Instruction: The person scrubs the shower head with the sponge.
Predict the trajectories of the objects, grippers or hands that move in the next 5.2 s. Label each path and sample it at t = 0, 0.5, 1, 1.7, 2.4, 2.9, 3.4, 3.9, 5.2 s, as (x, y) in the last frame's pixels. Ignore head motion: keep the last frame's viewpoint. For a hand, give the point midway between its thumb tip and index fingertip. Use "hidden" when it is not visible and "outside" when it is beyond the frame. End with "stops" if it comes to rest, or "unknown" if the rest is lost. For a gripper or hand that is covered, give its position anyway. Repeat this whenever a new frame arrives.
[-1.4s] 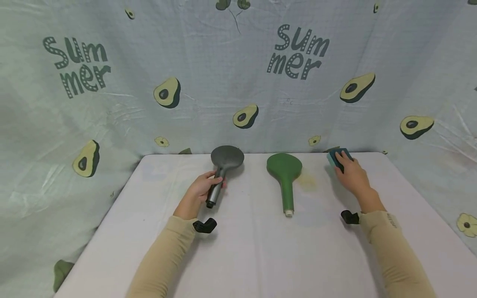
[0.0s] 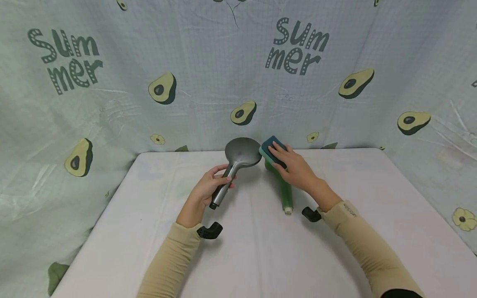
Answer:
gray shower head: (236, 166) (236, 164) (238, 165) (238, 167) (241, 169) (242, 171) (244, 172) (245, 172) (239, 168)
blue-green sponge: (273, 151) (269, 151) (257, 157) (262, 153) (267, 152) (255, 158) (260, 152) (254, 155) (265, 153)
left hand: (227, 171) (227, 170) (228, 170) (229, 172) (232, 175) (234, 177) (236, 178) (236, 178) (231, 174)
right hand: (268, 156) (263, 156) (253, 165) (259, 160) (262, 157) (252, 167) (256, 159) (251, 163) (262, 161)

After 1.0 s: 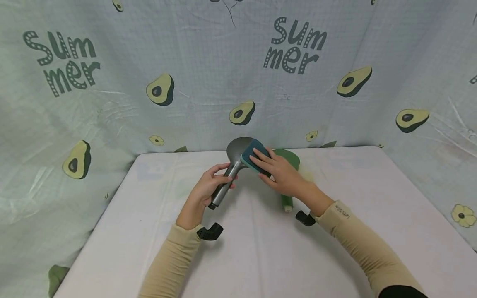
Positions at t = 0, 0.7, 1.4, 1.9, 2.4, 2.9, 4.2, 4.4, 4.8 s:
gray shower head: (237, 165) (237, 167) (241, 169) (241, 172) (244, 172) (244, 172) (239, 168) (236, 172) (239, 167)
blue-green sponge: (256, 157) (262, 153) (266, 151) (254, 158) (259, 152) (254, 155) (264, 152) (251, 162) (270, 147)
left hand: (228, 170) (229, 172) (232, 175) (233, 177) (235, 178) (236, 178) (231, 174) stops
right hand: (253, 165) (258, 160) (262, 157) (252, 166) (256, 159) (250, 163) (261, 161) (250, 171) (265, 154)

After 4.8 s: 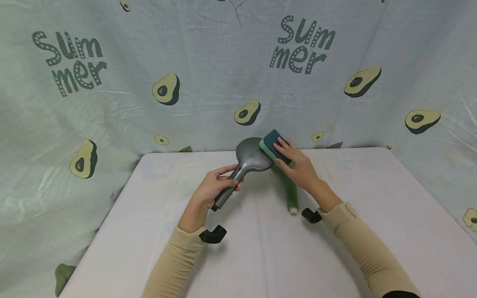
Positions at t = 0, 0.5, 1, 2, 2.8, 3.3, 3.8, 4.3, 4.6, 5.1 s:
gray shower head: (244, 167) (241, 176) (246, 169) (248, 171) (252, 172) (253, 176) stops
blue-green sponge: (276, 147) (255, 164) (279, 148) (274, 149) (277, 143) (251, 156) (264, 145) (262, 144) (276, 141) (254, 155)
left hand: (235, 174) (236, 175) (237, 176) (239, 177) (243, 178) (245, 181) stops
right hand: (271, 155) (252, 174) (275, 155) (270, 156) (271, 148) (247, 162) (257, 150) (257, 151) (270, 143) (251, 162)

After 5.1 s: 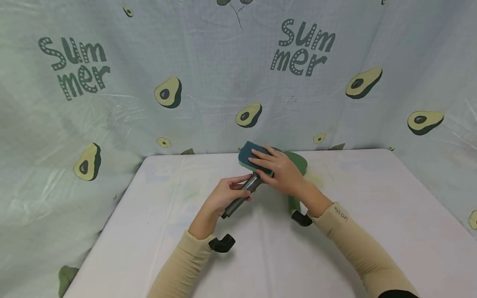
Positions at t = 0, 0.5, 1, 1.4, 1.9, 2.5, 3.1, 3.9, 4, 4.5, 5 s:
gray shower head: (256, 178) (252, 173) (245, 176) (247, 168) (244, 166) (240, 169) (242, 169) (242, 164) (242, 164) (245, 165) (248, 168)
blue-green sponge: (255, 157) (279, 144) (259, 162) (279, 149) (270, 150) (257, 160) (259, 159) (272, 145) (260, 154) (278, 140) (270, 147)
left hand: (247, 183) (242, 180) (239, 177) (239, 175) (236, 173) (234, 171) (237, 173) (234, 170) (234, 170) (237, 172) (240, 174)
right hand: (252, 164) (274, 147) (258, 171) (275, 158) (267, 160) (256, 172) (260, 170) (269, 157) (259, 166) (272, 151) (267, 156)

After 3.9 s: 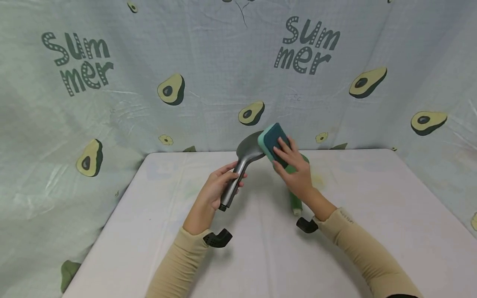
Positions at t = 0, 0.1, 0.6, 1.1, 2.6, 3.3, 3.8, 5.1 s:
gray shower head: (244, 161) (244, 162) (248, 163) (250, 166) (257, 171) (255, 176) (256, 170) (255, 170)
blue-green sponge: (275, 143) (263, 152) (281, 138) (272, 145) (267, 145) (255, 153) (266, 146) (271, 140)
left hand: (236, 168) (236, 168) (239, 170) (242, 172) (249, 178) (251, 179) (248, 176) (245, 176)
right hand: (271, 155) (262, 164) (274, 149) (269, 154) (264, 151) (252, 163) (263, 156) (263, 150)

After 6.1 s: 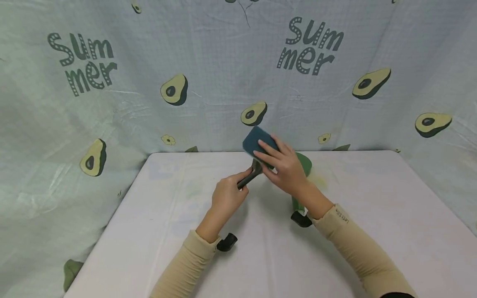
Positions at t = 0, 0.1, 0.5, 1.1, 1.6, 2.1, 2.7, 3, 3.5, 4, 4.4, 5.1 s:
gray shower head: (256, 170) (257, 169) (258, 168) (256, 167) (250, 166) (246, 171) (248, 158) (246, 159) (247, 157) (247, 157) (254, 163) (252, 165)
blue-green sponge: (260, 145) (271, 138) (276, 137) (280, 136) (264, 144) (255, 155) (289, 139) (289, 139) (292, 141) (287, 144) (285, 141) (278, 144)
left hand: (244, 178) (244, 178) (246, 177) (245, 175) (243, 172) (242, 169) stops
right hand: (256, 157) (263, 147) (271, 143) (274, 141) (261, 157) (253, 167) (284, 146) (284, 146) (288, 149) (284, 153) (282, 151) (275, 154)

